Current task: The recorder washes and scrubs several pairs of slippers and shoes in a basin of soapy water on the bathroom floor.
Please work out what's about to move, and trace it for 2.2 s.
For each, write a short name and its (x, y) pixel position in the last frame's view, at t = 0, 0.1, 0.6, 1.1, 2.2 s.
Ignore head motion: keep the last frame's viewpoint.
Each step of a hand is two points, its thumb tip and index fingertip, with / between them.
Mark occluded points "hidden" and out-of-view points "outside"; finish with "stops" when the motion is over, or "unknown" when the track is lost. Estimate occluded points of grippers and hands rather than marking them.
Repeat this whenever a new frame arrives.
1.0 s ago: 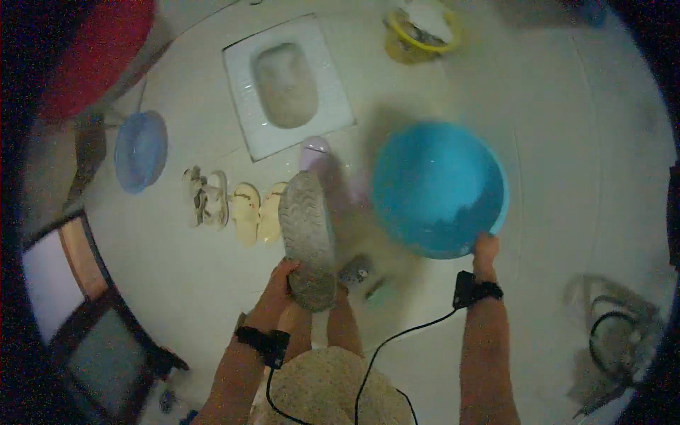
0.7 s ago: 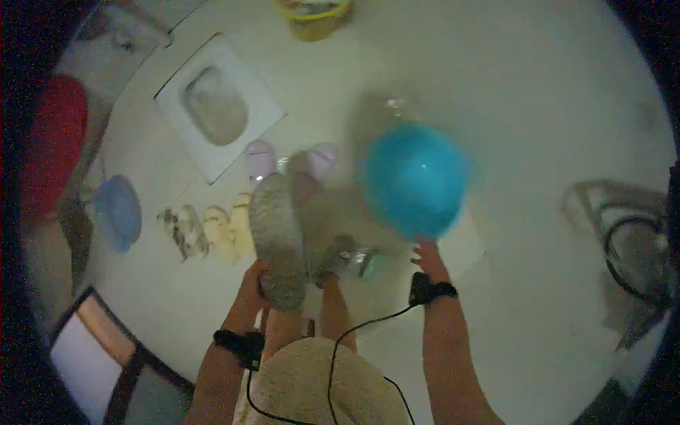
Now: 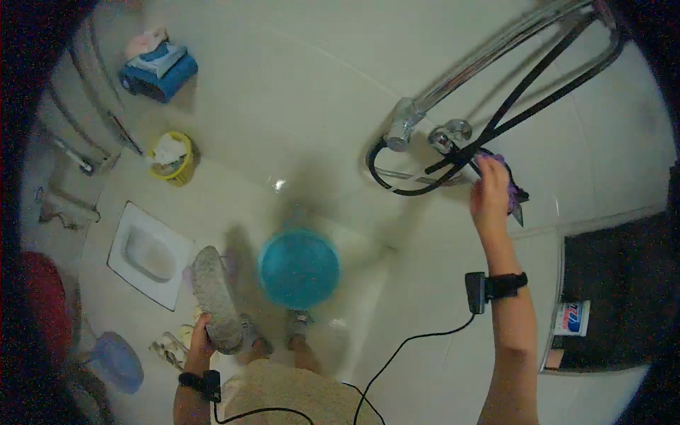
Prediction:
grey slipper with textured sole: (217, 300) (211, 305) (248, 308) (252, 320) (314, 247)
chrome faucet handle: (444, 139) (442, 144) (437, 126) (432, 138) hidden
left hand: (208, 315)/(219, 310) (204, 320)/(214, 315) (245, 328)/(253, 318) (251, 337)/(260, 326) (316, 256)/(312, 256)
right hand: (479, 185)/(480, 158) (451, 165)/(446, 138) (429, 139)/(431, 122) (402, 165)/(403, 150) (355, 266)/(359, 266)

